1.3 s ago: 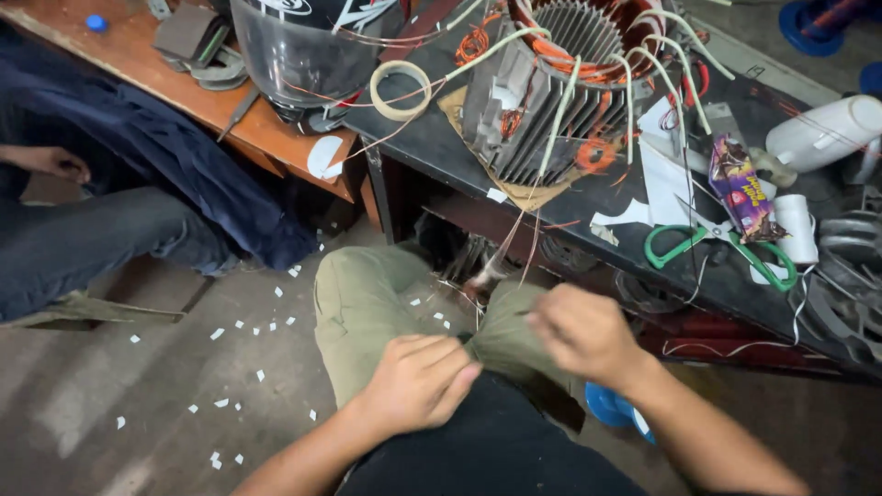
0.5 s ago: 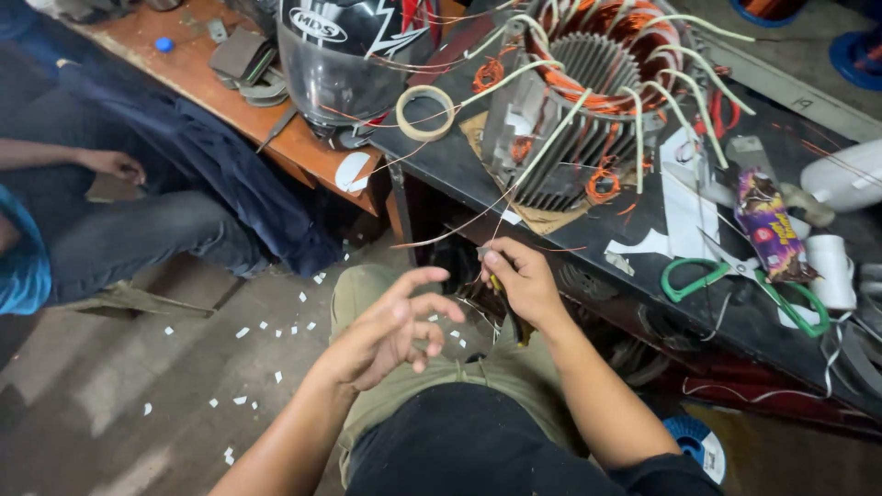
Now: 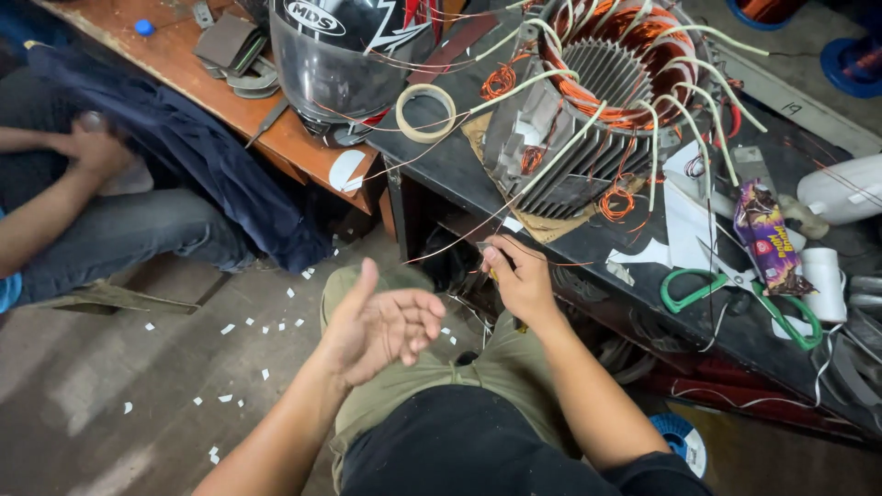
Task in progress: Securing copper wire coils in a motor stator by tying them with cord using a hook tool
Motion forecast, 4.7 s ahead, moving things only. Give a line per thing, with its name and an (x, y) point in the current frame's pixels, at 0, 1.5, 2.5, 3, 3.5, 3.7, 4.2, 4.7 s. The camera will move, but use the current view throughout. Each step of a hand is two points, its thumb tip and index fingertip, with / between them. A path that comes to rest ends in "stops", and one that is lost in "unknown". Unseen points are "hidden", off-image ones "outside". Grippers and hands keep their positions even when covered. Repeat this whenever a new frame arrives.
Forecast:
yellow and black utility knife: (510, 303) (620, 309) hidden hidden (535, 350) (513, 330) (516, 326) (617, 329)
copper lead wire with white sleeve: (513, 201) (537, 216) (520, 217) (513, 223) (525, 209) (513, 199) (517, 207) (537, 225)
left hand: (365, 260)/(442, 310) (474, 373)/(469, 364) (464, 362)/(467, 363) (459, 358)/(462, 361) (450, 349)/(441, 358) (421, 302)/(424, 293) (460, 283)/(448, 243) (484, 362)/(503, 355)
right hand: (489, 246)/(480, 249) (515, 295)/(515, 306) (531, 252)/(526, 263) (546, 230)/(542, 235) (514, 291)/(515, 299) (511, 263)/(498, 264) (507, 263)/(498, 262) (503, 306)/(515, 306)

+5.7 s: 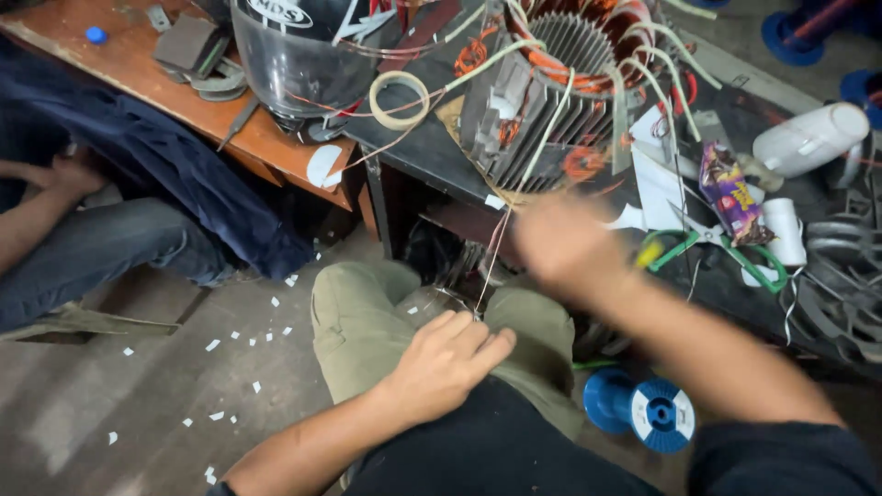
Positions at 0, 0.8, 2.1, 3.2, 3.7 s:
yellow and black utility knife: (637, 252) hidden hidden (563, 389) (583, 379)
copper lead wire with white sleeve: (520, 192) (536, 193) (524, 196) (539, 185) hidden
left hand: (486, 339)/(505, 334) (469, 406)/(481, 373) (473, 315)/(484, 316) (398, 155)/(413, 111) (595, 20)/outside
right hand: (529, 219)/(530, 227) (557, 273)/(559, 274) (548, 200)/(549, 205) (546, 333)/(546, 340) (568, 326)/(565, 332)

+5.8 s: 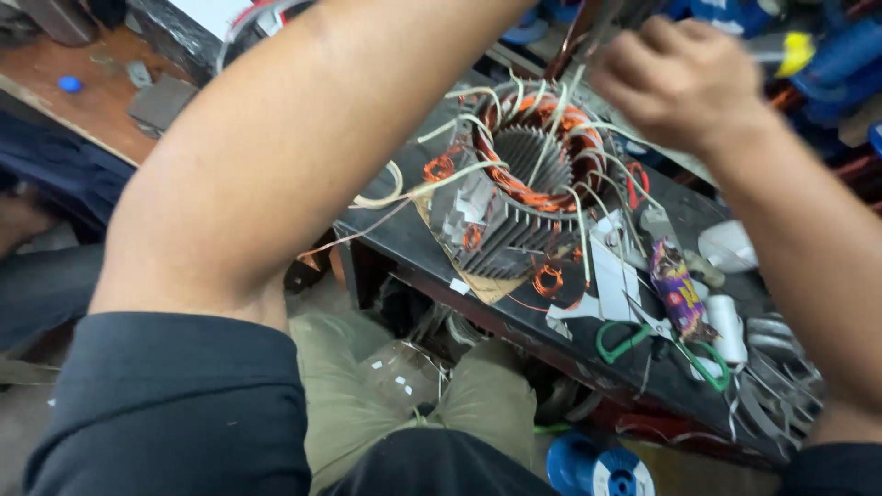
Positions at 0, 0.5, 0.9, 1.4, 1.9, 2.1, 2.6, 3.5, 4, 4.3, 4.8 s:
yellow and black utility knife: (772, 52) (801, 79) (826, 101) (710, 430) (705, 402) (702, 390) (687, 377) stops
copper lead wire with white sleeve: (553, 124) (557, 104) (491, 183) (428, 259) (428, 232) (428, 232) (428, 232) (465, 277) (455, 268) (446, 263) (444, 270)
copper lead wire with white sleeve: (588, 280) (588, 280) (588, 280) (588, 280) (588, 280) (588, 280) (588, 280) (619, 291) (583, 288) (598, 287) (628, 285)
green-handled scissors: (661, 333) (661, 333) (661, 333) (661, 333) (643, 365) (640, 364) (650, 334) stops
purple snack packet: (679, 292) (679, 292) (679, 292) (679, 292) (641, 276) (634, 279) stops
left hand: (275, 136)/(286, 151) (202, 37)/(227, 69) (124, 14)/(163, 57) (332, 354)/(344, 360) (390, 394)/(404, 389) (429, 454)/(440, 439) (414, 310)/(397, 256) (448, 337)/(465, 334) (432, 319)/(447, 313) (435, 316)/(446, 302) (454, 325)/(457, 313)

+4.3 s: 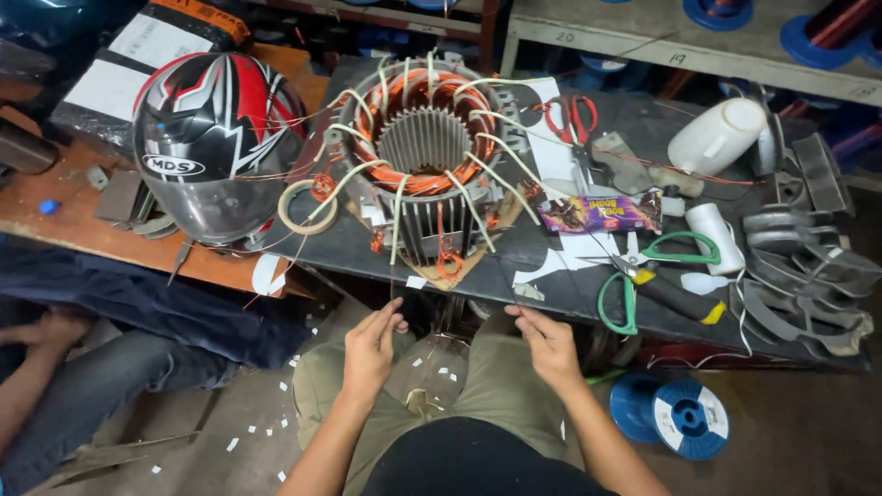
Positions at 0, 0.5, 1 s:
copper lead wire with white sleeve: (393, 262) (392, 269) (368, 262)
left hand: (396, 316)/(402, 300) (414, 319)/(420, 306) (274, 276)/(292, 260)
right hand: (519, 319)/(513, 306) (557, 358)/(546, 353) (802, 204)/(782, 194)

